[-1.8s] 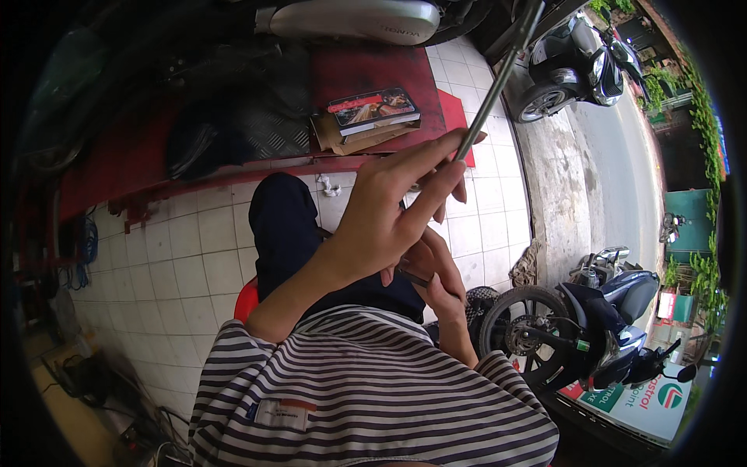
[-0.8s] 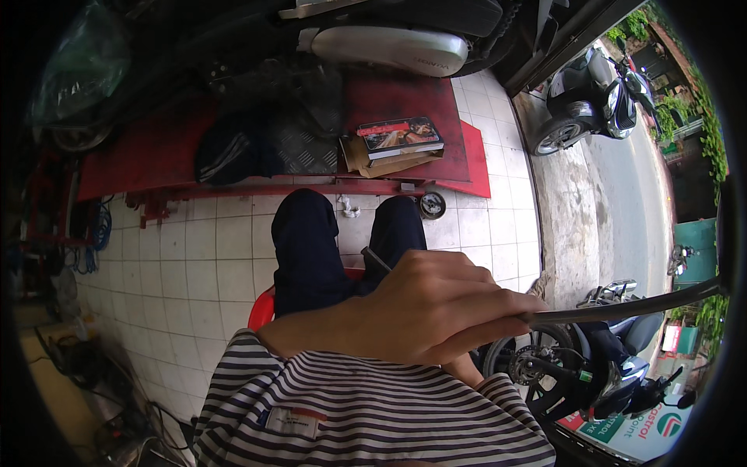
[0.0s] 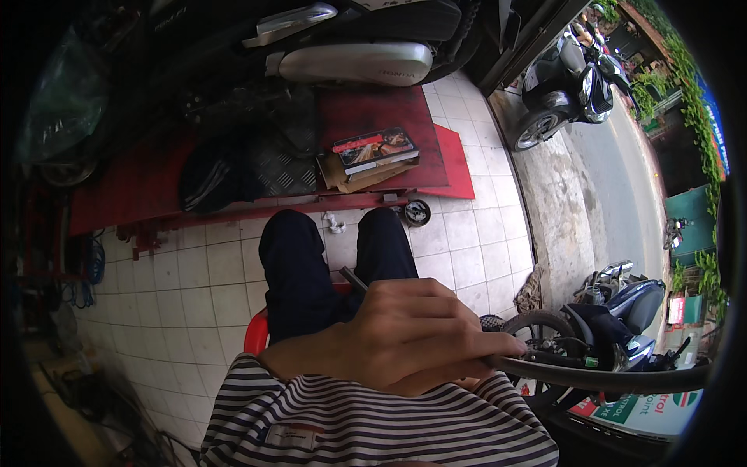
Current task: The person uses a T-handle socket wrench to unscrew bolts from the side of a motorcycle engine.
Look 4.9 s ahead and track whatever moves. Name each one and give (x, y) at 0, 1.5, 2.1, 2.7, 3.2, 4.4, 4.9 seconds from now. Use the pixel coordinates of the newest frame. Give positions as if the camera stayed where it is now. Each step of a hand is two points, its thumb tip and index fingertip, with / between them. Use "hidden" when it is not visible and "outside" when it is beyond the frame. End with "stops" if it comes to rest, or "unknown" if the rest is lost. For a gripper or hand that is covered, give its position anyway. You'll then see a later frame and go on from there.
T-handle socket wrench: (504, 364) (479, 374) (477, 373) (483, 371) (458, 257) (378, 210) (371, 215)
left hand: (484, 366)/(498, 334) (477, 377)/(489, 354) (474, 376)/(486, 348) (482, 366)/(495, 341) (447, 281)/(458, 269) (386, 227)/(394, 228) (380, 237)/(384, 232)
right hand: (422, 343)/(432, 280) (411, 328)/(413, 287) (409, 324)/(408, 291) (412, 326)/(411, 299) (417, 313)/(413, 287) (392, 286)/(387, 260) (385, 279)/(378, 246)

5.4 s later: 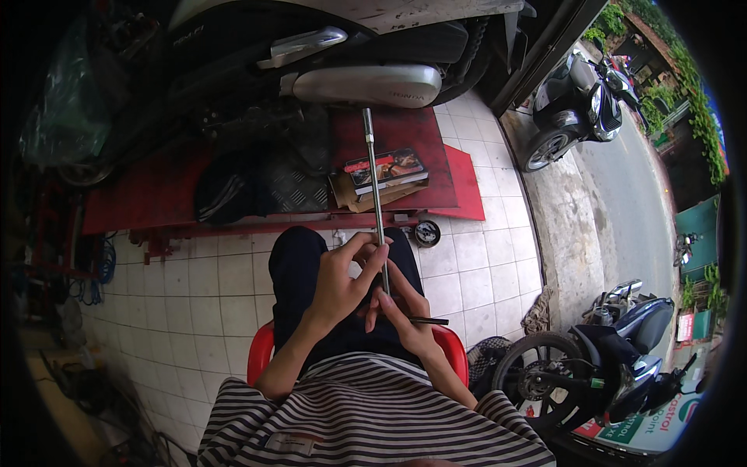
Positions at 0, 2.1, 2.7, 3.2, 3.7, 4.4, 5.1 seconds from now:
T-handle socket wrench: (379, 228) (360, 223) (380, 221) (391, 211) (399, 175) (397, 120) (406, 137)
right hand: (382, 295)/(382, 256) (372, 294)/(368, 260) (387, 281)/(385, 249) (386, 274)/(393, 243) (395, 229)/(393, 229) (396, 156)/(402, 145) (409, 197)/(399, 176)

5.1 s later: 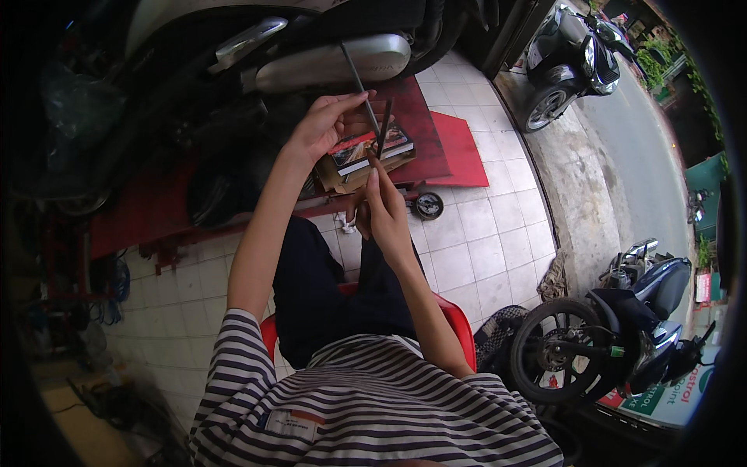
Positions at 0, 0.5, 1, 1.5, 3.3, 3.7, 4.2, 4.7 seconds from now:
T-handle socket wrench: (369, 110) (367, 108) (369, 108) (367, 110) (362, 108) (360, 105) (365, 105) (344, 121)
left hand: (364, 94)/(374, 97) (362, 92)/(374, 94) (363, 88)/(375, 88) (358, 84)/(370, 85) (356, 83)/(369, 83) (357, 81)/(369, 84) (359, 81)/(370, 82) (345, 97)/(357, 98)
right hand: (377, 172)/(367, 151) (352, 180)/(354, 158) (372, 167)/(362, 152) (397, 157)/(391, 135) (409, 153)/(407, 133) (341, 188)/(353, 158) (384, 168)/(375, 153) (416, 200)/(408, 193)

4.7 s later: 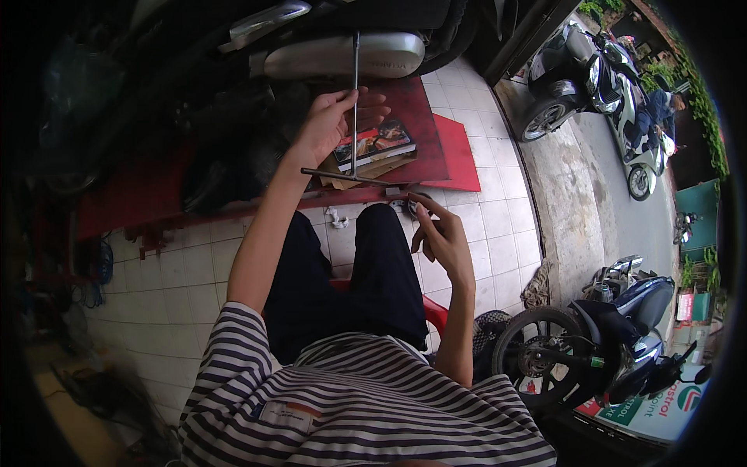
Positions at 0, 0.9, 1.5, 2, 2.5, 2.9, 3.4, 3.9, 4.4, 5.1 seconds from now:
T-handle socket wrench: (355, 117) (283, 244) (287, 246) (345, 179) (363, 109) (381, 100) (382, 103) (375, 106) (373, 104) (307, 241)
left hand: (358, 92)/(370, 94) (280, 236)/(288, 236) (280, 238)/(289, 237) (341, 162)/(352, 165) (363, 83)/(374, 87) (376, 85)/(387, 88) (379, 86)/(389, 88) (373, 87)/(381, 87) (371, 84)/(384, 86) (305, 230)/(314, 231)
right hand: (421, 204)/(412, 196) (360, 34)/(376, 35) (371, 34)/(382, 32) (365, 254)/(373, 215) (379, 174)/(375, 160) (411, 151)/(410, 131) (410, 171)/(399, 151) (425, 172)/(406, 153) (386, 180)/(381, 151) (375, 68)/(385, 55)

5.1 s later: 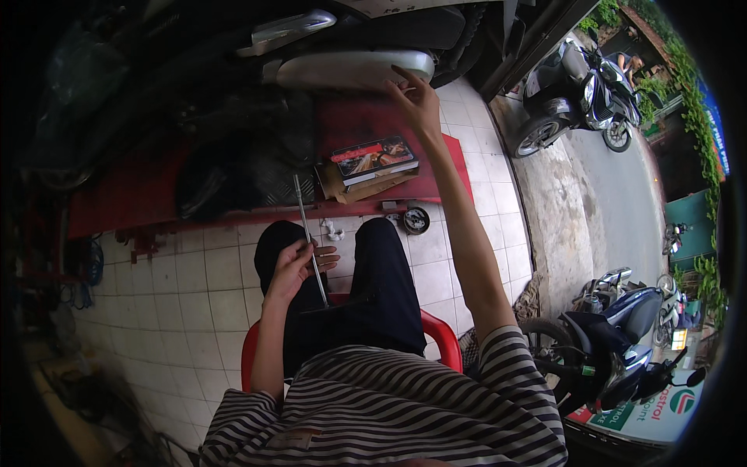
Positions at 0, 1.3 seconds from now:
left hand: (311, 244)/(320, 244) (305, 259)/(310, 262)
right hand: (390, 85)/(398, 73) (367, 188)/(371, 181)

